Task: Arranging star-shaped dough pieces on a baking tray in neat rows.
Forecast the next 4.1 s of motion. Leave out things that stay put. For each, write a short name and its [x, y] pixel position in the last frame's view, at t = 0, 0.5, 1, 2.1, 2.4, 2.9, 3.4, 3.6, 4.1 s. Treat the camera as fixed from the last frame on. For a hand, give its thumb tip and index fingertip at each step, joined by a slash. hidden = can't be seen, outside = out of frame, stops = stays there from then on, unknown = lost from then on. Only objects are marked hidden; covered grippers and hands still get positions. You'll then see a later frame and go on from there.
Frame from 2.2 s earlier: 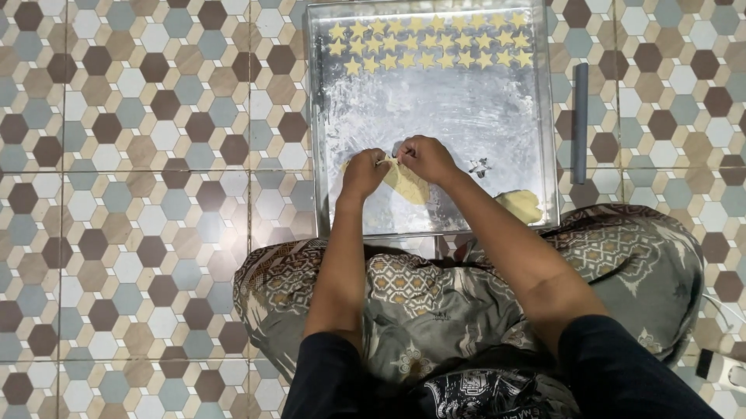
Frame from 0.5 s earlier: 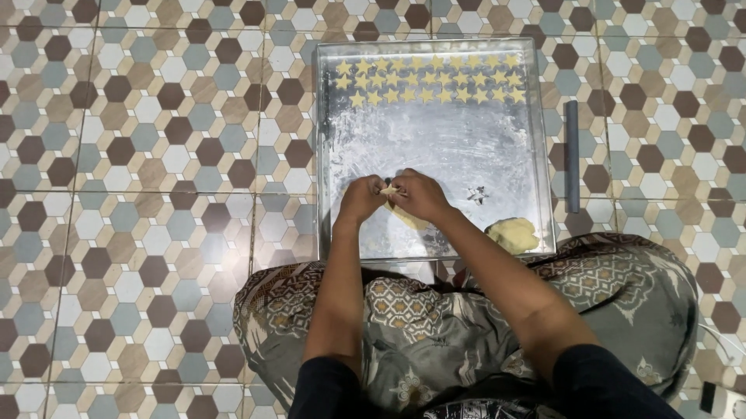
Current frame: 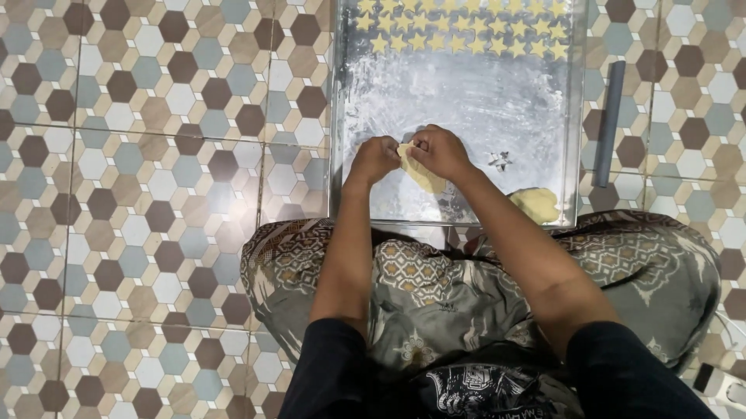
star-shaped dough piece: [404, 150] [406, 151] [409, 146] [418, 131] [457, 179] [518, 229] [498, 235] [493, 235] [476, 226]
small thin metal scraper: hidden [417, 149] [417, 145] [415, 138] [432, 182] [506, 226] [499, 227] [496, 228] [490, 228]
left hand: [398, 164]/[399, 151] [400, 159]/[400, 157] [400, 166]/[400, 158] [401, 159]/[398, 152] [410, 169]/[414, 154] [504, 228]/[491, 203] [504, 239]/[498, 232] [497, 238]/[491, 232] [478, 226]/[470, 220]
right hand: [412, 150]/[413, 148] [411, 153]/[409, 150] [413, 151]/[412, 148] [416, 137]/[418, 137] [454, 184]/[457, 180] [511, 235]/[514, 233] [493, 242]/[492, 240] [491, 245]/[488, 238] [499, 237]/[502, 216]

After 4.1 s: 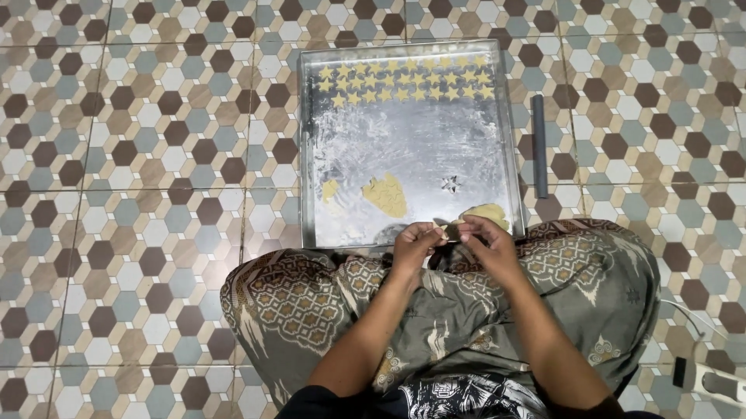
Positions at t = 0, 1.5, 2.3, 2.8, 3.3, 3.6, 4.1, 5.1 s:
star-shaped dough piece: [441, 232] hidden [352, 158] [337, 136] [324, 115] [321, 117] [322, 119] [327, 109]
left hand: [441, 230]/[436, 227] [385, 197]/[385, 194] [354, 158]/[353, 151] [320, 114]/[315, 96] [324, 124]/[311, 112] [324, 125]/[308, 117] [323, 122]/[312, 114] [345, 123]/[342, 122]
right hand: [461, 238]/[463, 219] [452, 233]/[449, 227] [452, 233]/[451, 229] [451, 229]/[449, 226] [452, 234]/[451, 226] [449, 236]/[448, 229] stops

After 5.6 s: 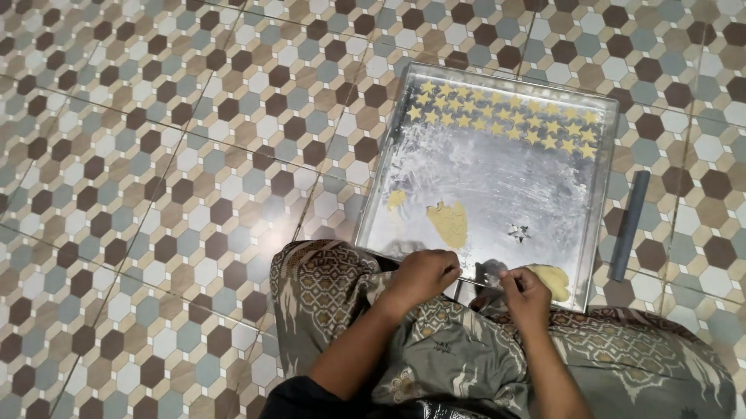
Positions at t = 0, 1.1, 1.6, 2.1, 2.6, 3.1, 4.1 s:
small thin metal scraper: [494, 275] [495, 276] [493, 269] [456, 204] [446, 203] [445, 198] [442, 190]
left hand: [454, 268]/[453, 270] [421, 215]/[424, 205] [433, 213]/[433, 209] stops
right hand: [506, 273]/[504, 281] [502, 279]/[502, 276] [502, 272]/[499, 270] [465, 210]/[458, 200] [454, 202]/[444, 204] [455, 202]/[450, 203] [451, 191]/[447, 190]

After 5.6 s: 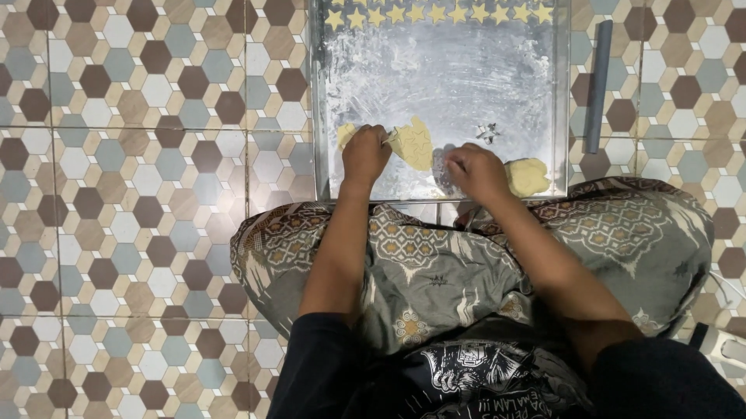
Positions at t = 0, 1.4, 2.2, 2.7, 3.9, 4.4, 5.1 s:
small thin metal scraper: [444, 163] [413, 119] [414, 119] [422, 127] [420, 135] [411, 149] [414, 148]
small dough scrap: hidden [389, 145] [387, 143] [386, 141] [384, 138] [398, 141] [399, 133]
left hand: [382, 147]/[384, 142] [390, 155]/[388, 145] [388, 153]/[383, 144] [382, 148]/[378, 140] [380, 144]/[378, 136] [397, 146]/[393, 139] [406, 139]/[403, 135]
right hand: [450, 165]/[447, 161] [423, 119]/[413, 122] [424, 126]/[421, 126] [428, 126]/[427, 126] [425, 133]/[427, 135] [415, 151]/[415, 151] [427, 146]/[418, 139]

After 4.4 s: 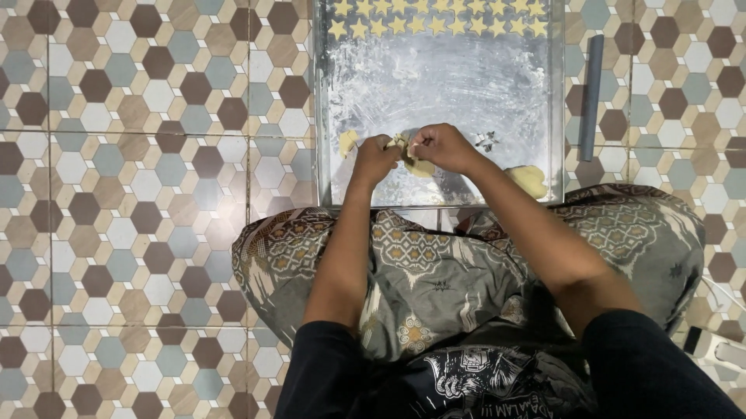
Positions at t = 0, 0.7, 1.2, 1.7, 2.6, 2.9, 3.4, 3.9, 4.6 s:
small thin metal scraper: [410, 150] [413, 149] [411, 149] [418, 147] [434, 158] [429, 158] stops
small dough scrap: [396, 143] [397, 136] [398, 134] [406, 139] [380, 145] [383, 143] [362, 145] [365, 137] hidden
left hand: [396, 148]/[392, 141] [404, 142]/[401, 138] [402, 143]/[401, 136] [411, 150]/[409, 136] [361, 139]/[358, 136] [368, 141]/[373, 137] [347, 139]/[350, 140] [356, 143]/[353, 138] [552, 40]/outside
right hand: [413, 152]/[414, 152] [426, 147]/[417, 141] [417, 147]/[416, 146] [418, 143]/[415, 144] [437, 168]/[436, 154] [433, 168]/[434, 152] [431, 173]/[432, 155] [429, 169]/[429, 153] [423, 166]/[425, 172]

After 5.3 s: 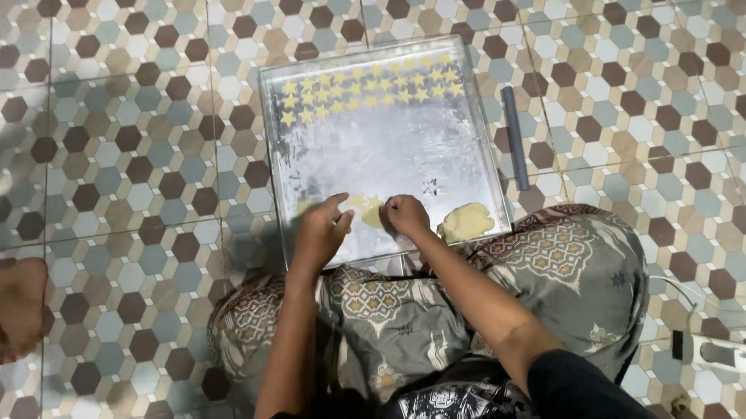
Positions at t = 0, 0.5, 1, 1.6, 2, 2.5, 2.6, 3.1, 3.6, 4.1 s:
left hand: [347, 212]/[345, 194] [325, 213]/[326, 203] [336, 214]/[338, 204] [342, 215]/[344, 206] [353, 220]/[356, 213] [354, 221]/[357, 213] [354, 221]/[357, 213] [355, 223]/[357, 214] [362, 231]/[362, 220] [363, 237]/[360, 235]

